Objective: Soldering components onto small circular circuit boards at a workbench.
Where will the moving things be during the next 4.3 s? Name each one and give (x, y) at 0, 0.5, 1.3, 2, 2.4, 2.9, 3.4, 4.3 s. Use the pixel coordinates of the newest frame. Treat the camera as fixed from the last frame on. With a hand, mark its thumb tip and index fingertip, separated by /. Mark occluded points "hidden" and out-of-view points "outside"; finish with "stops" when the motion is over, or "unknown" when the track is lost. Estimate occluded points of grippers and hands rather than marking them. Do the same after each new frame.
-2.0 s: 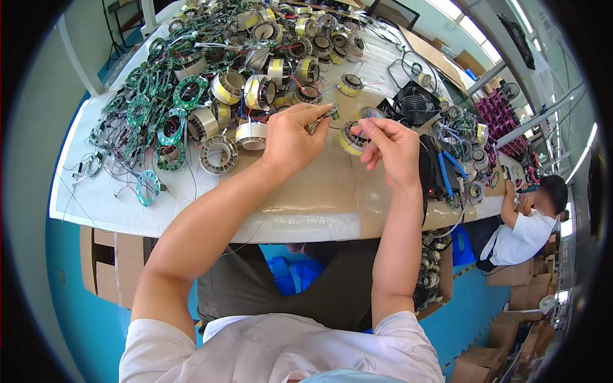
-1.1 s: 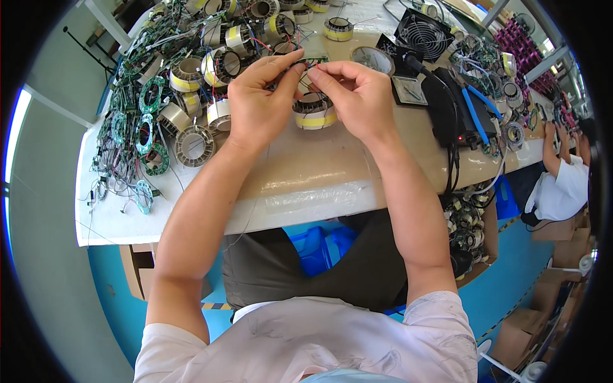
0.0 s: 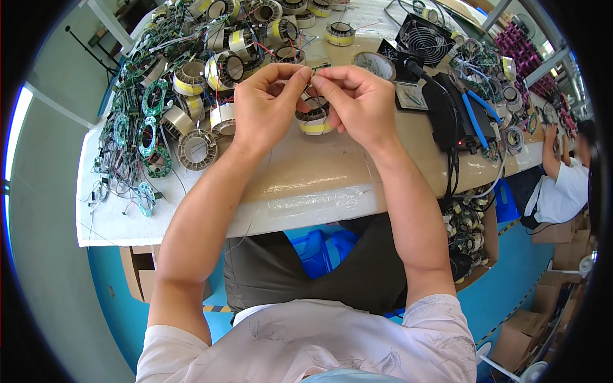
left hand: (308, 73)/(306, 73) (305, 72)/(304, 70) (304, 74)/(303, 72) (310, 76)/(309, 72) (319, 88)/(319, 78) (320, 93)/(323, 84) (319, 92)/(311, 56) (295, 81)/(291, 82)
right hand: (317, 82)/(317, 77) (324, 74)/(330, 72) (324, 75)/(326, 78) (326, 74)/(329, 77) (337, 86)/(339, 90) (341, 70)/(340, 72) (339, 72)/(336, 68) (341, 70)/(338, 67)

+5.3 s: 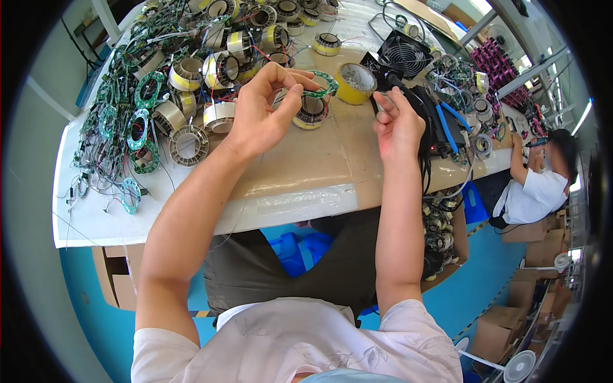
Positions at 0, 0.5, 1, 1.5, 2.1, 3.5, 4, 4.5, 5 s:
black-handled soldering iron: (397, 84) (424, 100) (379, 128) (369, 127) (371, 127) (360, 77) (348, 66) (383, 115) (376, 118)
right hand: (395, 88)/(389, 94) (448, 108)/(436, 106) (402, 135)/(390, 123) (386, 131)/(381, 122) (389, 131)/(382, 125) (343, 98)/(344, 83) (337, 91)/(341, 72) (406, 124)/(396, 109) (397, 123)/(386, 111)

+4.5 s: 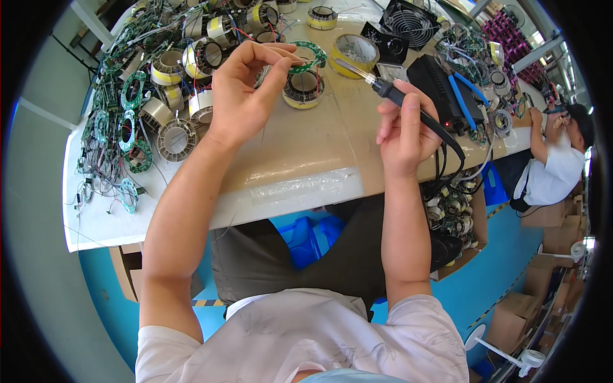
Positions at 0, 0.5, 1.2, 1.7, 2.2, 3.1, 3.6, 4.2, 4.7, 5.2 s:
green ring-shaped circuit board: (306, 56) (304, 58) (304, 57) (304, 58) (304, 58) (303, 59) (296, 71) (477, 74) (525, 129) hidden
round motor stator with yellow tape: (303, 89) (303, 89) (303, 89) (303, 89) (303, 89) (303, 89) (288, 100) (449, 87) hidden hidden
black-handled soldering iron: (387, 90) (382, 95) (382, 94) (384, 94) (386, 93) (424, 72) (419, 61) stops
thin silver solder wire: (292, 61) (292, 63) (294, 63) (292, 63) (293, 64) (294, 66) hidden hidden hidden (335, 69)
right hand: (414, 98)/(401, 82) (403, 98)/(390, 85) (400, 97)/(391, 84) (403, 97)/(392, 85) (403, 97)/(394, 84) (408, 63)/(403, 62) (292, 95)/(309, 89) (483, 90)/(478, 85) (524, 137)/(522, 137) (530, 122)/(531, 126)

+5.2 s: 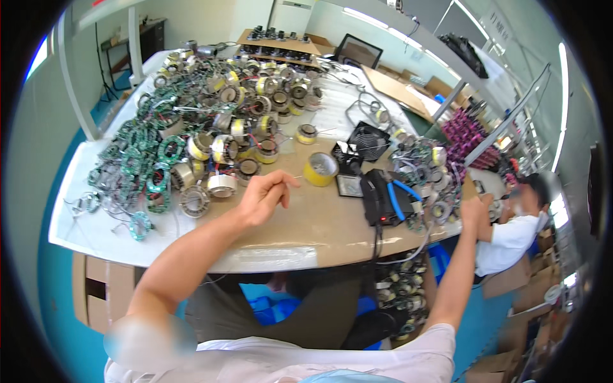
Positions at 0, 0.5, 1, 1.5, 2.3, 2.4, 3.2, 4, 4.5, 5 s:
round motor stator with yellow tape: (306, 134) (284, 139) (289, 133) (302, 133) (294, 151) (290, 157) (275, 186) (274, 196) (277, 209) (277, 209)
green ring-shaped circuit board: hidden hidden hidden hidden hidden hidden hidden (267, 139) (263, 166) (265, 165)
thin silver solder wire: (298, 178) (286, 163) (274, 147) (261, 131) (240, 152) (239, 154) hidden (244, 189) hidden hidden
left hand: (275, 187)/(290, 187) (264, 192)/(277, 195) (267, 180)/(283, 184) (253, 144)/(258, 131) (260, 123)/(256, 120) (261, 121)/(256, 118) (206, 102)/(202, 102) (262, 132)/(261, 129) (259, 168)/(259, 159) (258, 170)/(255, 158)
right hand: (459, 198)/(460, 200) (290, 140)/(297, 139) (292, 145)/(298, 142) (297, 147)/(305, 141) (293, 162)/(301, 159) (289, 168)/(297, 166) (271, 202)/(278, 181) (283, 209)/(284, 194) (288, 214)/(278, 201) (294, 195)/(281, 185)

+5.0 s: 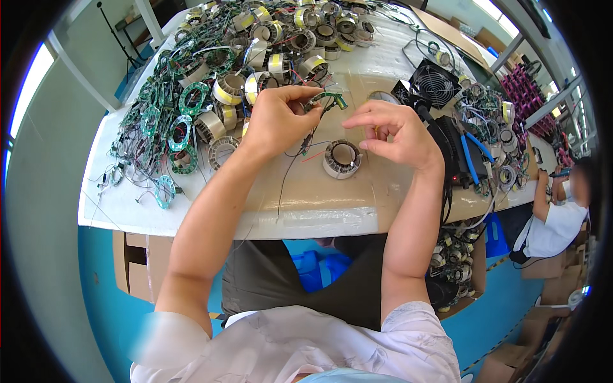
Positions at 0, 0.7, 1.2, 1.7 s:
right hand: (364, 142)/(348, 129) (348, 126)/(334, 118) (354, 160)/(340, 143) (322, 127)/(315, 122)

